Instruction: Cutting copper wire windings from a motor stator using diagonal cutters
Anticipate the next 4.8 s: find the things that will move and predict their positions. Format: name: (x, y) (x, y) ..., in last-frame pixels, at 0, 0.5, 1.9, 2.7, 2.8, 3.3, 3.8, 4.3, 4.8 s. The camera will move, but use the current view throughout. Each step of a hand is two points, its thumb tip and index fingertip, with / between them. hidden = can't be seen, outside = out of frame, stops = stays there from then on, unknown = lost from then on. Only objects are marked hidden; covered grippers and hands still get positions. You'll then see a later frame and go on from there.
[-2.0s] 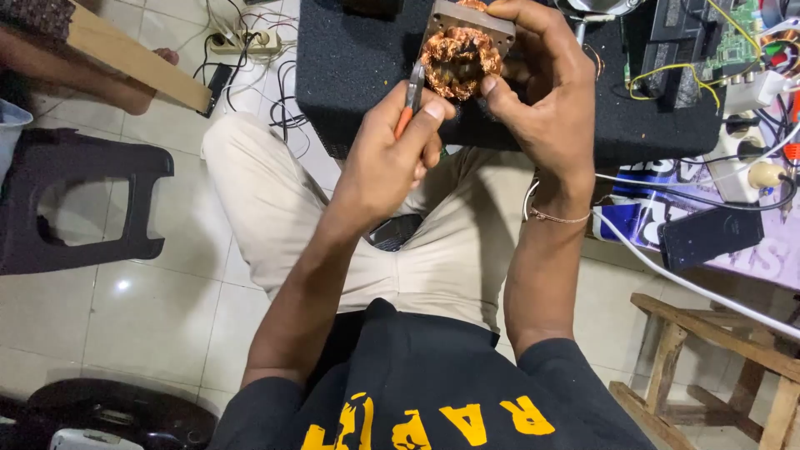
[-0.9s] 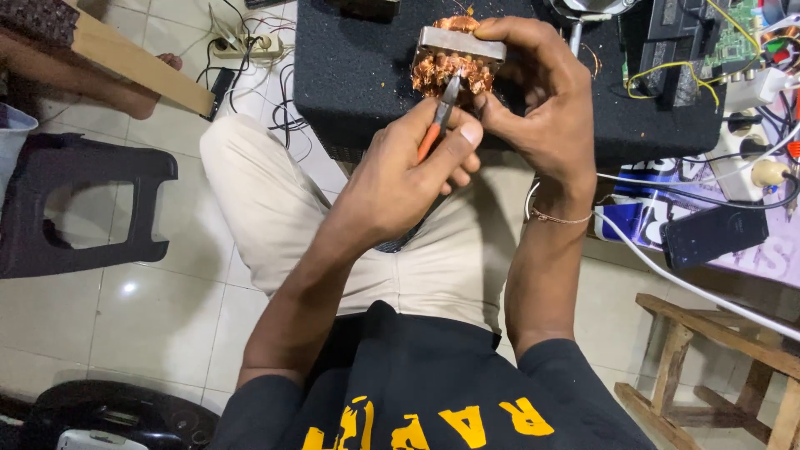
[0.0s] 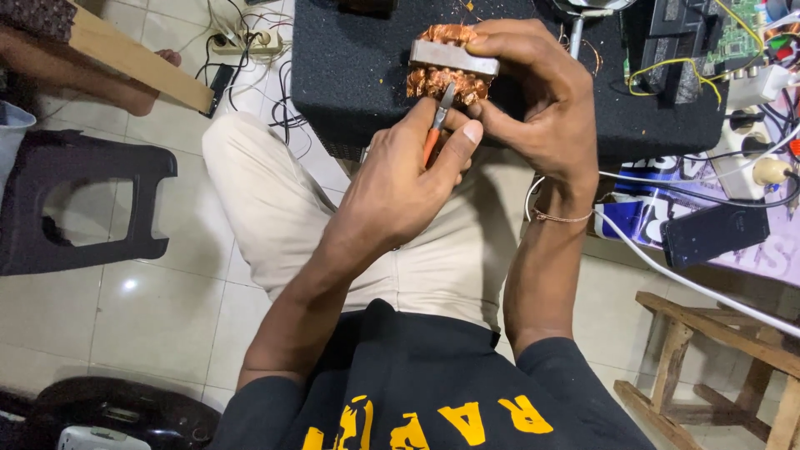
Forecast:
orange-handled diagonal cutters: (436, 125) (433, 125) (442, 143) (430, 139) (430, 140) (429, 138) (431, 124) (424, 132) (421, 131)
left hand: (472, 135)/(465, 135) (468, 135)/(471, 162) (475, 168)/(479, 146) (457, 158)/(458, 144) (457, 157)/(461, 145) (452, 146)/(457, 150) (451, 132)/(444, 152) (438, 142)/(445, 146) (429, 145)/(415, 180)
right hand: (470, 107)/(473, 49) (465, 111)/(472, 54) (474, 106)/(492, 85) (473, 112)/(469, 94) (470, 111)/(468, 94) (469, 114)/(468, 94) (462, 107)/(460, 87) (462, 110)/(461, 92) (468, 111)/(456, 95)

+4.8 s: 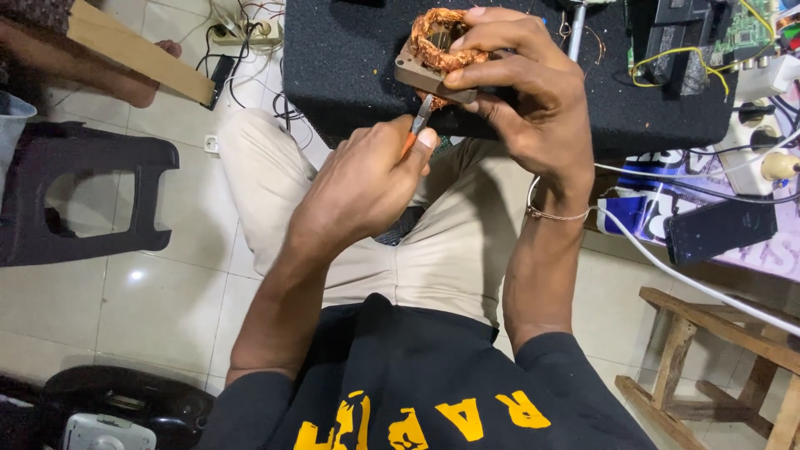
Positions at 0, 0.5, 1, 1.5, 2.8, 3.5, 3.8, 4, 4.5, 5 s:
motor stator with copper windings: (439, 58) (443, 52) (447, 34) (458, 34) (445, 47) (448, 38) (447, 34) (452, 27) outside outside
orange-handled diagonal cutters: (418, 125) (421, 113) (424, 99) (435, 111) (420, 112) (424, 100) (427, 97) (432, 88) (454, 60) (455, 47)
left hand: (425, 139)/(411, 174) (438, 120)/(427, 167) (448, 99)/(440, 148) (456, 124)/(469, 143) (437, 121)/(430, 157) (444, 108)/(432, 151) (449, 104)/(437, 149) (456, 93)/(444, 142) (479, 64)/(462, 117) (478, 54)/(473, 100)
right hand: (465, 104)/(452, 88) (465, 107)/(456, 66) (465, 65)/(463, 34) (481, 60)/(473, 37) (462, 89)/(459, 63) (464, 75)/(461, 49) (466, 61)/(461, 37) (476, 45)/(469, 23) outside outside

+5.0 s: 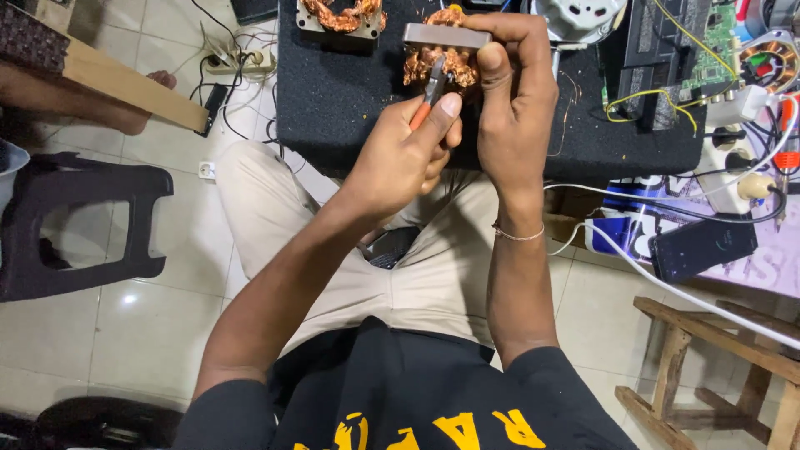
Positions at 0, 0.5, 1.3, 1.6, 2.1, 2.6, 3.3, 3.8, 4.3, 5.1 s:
motor stator with copper windings: (444, 46) (440, 58) (429, 65) (427, 71) (424, 81) (431, 73) (425, 81) (421, 81) (425, 87) (423, 98)
orange-handled diagonal cutters: (429, 96) (425, 115) (418, 116) (410, 121) (410, 120) (398, 157) (437, 185) (441, 171) (442, 172) (443, 178)
left hand: (451, 103)/(450, 143) (446, 123)/(459, 145) (442, 121)/(445, 158) (429, 128)/(429, 167) (411, 141)/(405, 150) (420, 170)/(448, 171) (442, 175)/(509, 177) (426, 145)/(514, 156) (426, 143)/(506, 153) (427, 153)/(479, 162)
right hand: (482, 45)/(473, 26) (475, 65)/(472, 38) (461, 71)/(464, 40) (451, 82)/(464, 48) (447, 97)/(461, 61) (453, 86)/(473, 51) (447, 104)/(467, 71) (441, 106)/(464, 82) (456, 107)/(470, 100) (447, 112)/(466, 114)

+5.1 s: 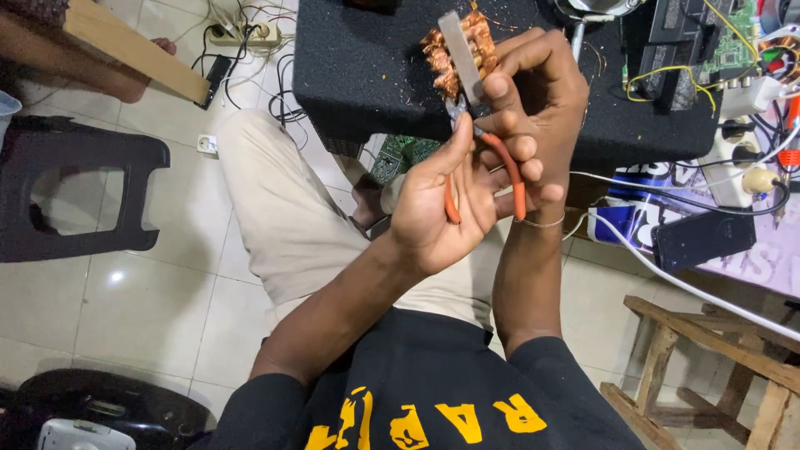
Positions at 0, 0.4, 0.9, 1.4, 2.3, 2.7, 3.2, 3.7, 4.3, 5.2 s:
motor stator with copper windings: (459, 56) (455, 61) (475, 68) (468, 63) (466, 61) (472, 57) (472, 59) (471, 65) (474, 81) (478, 88)
orange-handled diagonal cutters: (472, 140) (464, 138) (455, 139) (461, 135) (468, 133) (467, 123) (452, 144) (458, 140) (474, 170) (475, 147)
left hand: (457, 115)/(512, 123) (451, 122)/(485, 137) (482, 131)/(502, 160) (493, 135)/(488, 175) (497, 128)/(466, 176) (480, 129)/(463, 165) (472, 150)/(490, 173) (464, 136)/(498, 167) (466, 148)/(512, 188) (492, 163)/(479, 203)
right hand: (483, 71)/(500, 76) (471, 83)/(495, 81) (507, 60)/(519, 66) (493, 62)/(494, 19) (502, 32)/(481, 2) (509, 22)/(489, 24) (511, 17)/(498, 58) (511, 35)/(484, 7) (509, 60)/(480, 33) (514, 67)/(485, 41)

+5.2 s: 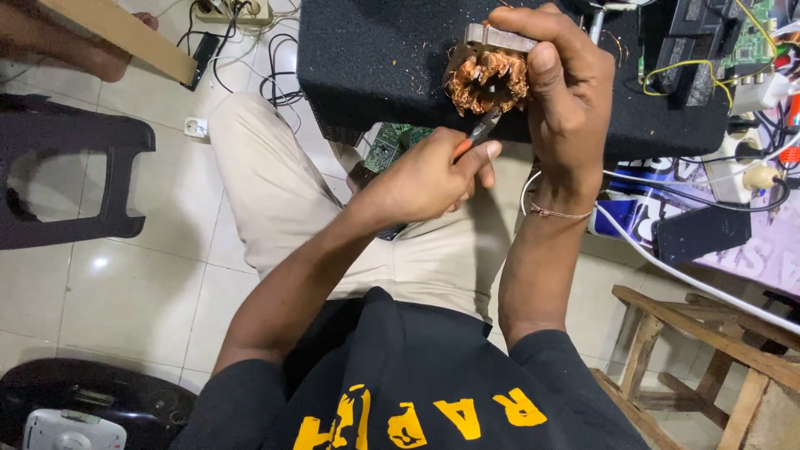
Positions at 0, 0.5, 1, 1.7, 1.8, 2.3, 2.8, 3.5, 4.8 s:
motor stator with copper windings: (490, 69) (486, 60) (490, 48) (486, 46) (486, 46) (486, 50) (486, 47) (482, 46) (488, 33)
orange-handled diagonal cutters: (479, 132) (477, 128) (471, 138) (479, 135) (481, 132) (465, 135) (456, 154) (454, 120) (464, 122)
left hand: (497, 150)/(481, 191) (475, 145)/(455, 151) (495, 148)/(506, 168) (501, 140)/(516, 162) (508, 149)/(499, 143) (492, 140)/(501, 160) (483, 167)/(480, 177) (482, 123)/(493, 149) (495, 135)/(498, 157)
right hand: (531, 47)/(498, 18) (531, 34)/(498, 7) (537, 12)/(508, 12) (529, 13)/outside (529, 13)/outside (531, 14)/outside (539, 13)/outside (535, 13)/outside outside/(524, 36)

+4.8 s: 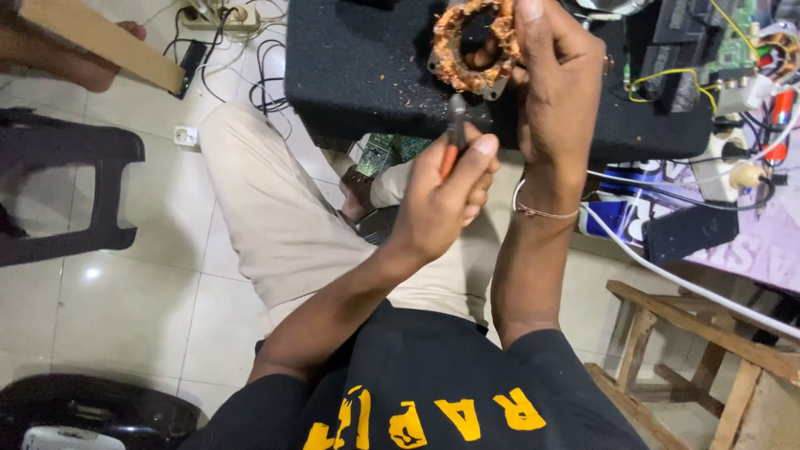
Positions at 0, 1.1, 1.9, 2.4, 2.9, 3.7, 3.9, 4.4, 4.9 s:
orange-handled diagonal cutters: (454, 135) (439, 138) (394, 191) (395, 195) (396, 197) (397, 198) stops
left hand: (485, 148)/(489, 169) (468, 150)/(469, 165) (408, 195)/(394, 214) (409, 200)/(392, 217) (409, 203)/(395, 216) (409, 205)/(395, 211) (409, 205)/(394, 212) (409, 205)/(395, 214) (409, 208)/(395, 222)
right hand: (530, 9)/(511, 50) (524, 7)/outside (534, 7)/outside (512, 36)/outside (509, 42)/outside (528, 30)/outside (523, 33)/outside (521, 48)/outside (513, 61)/outside

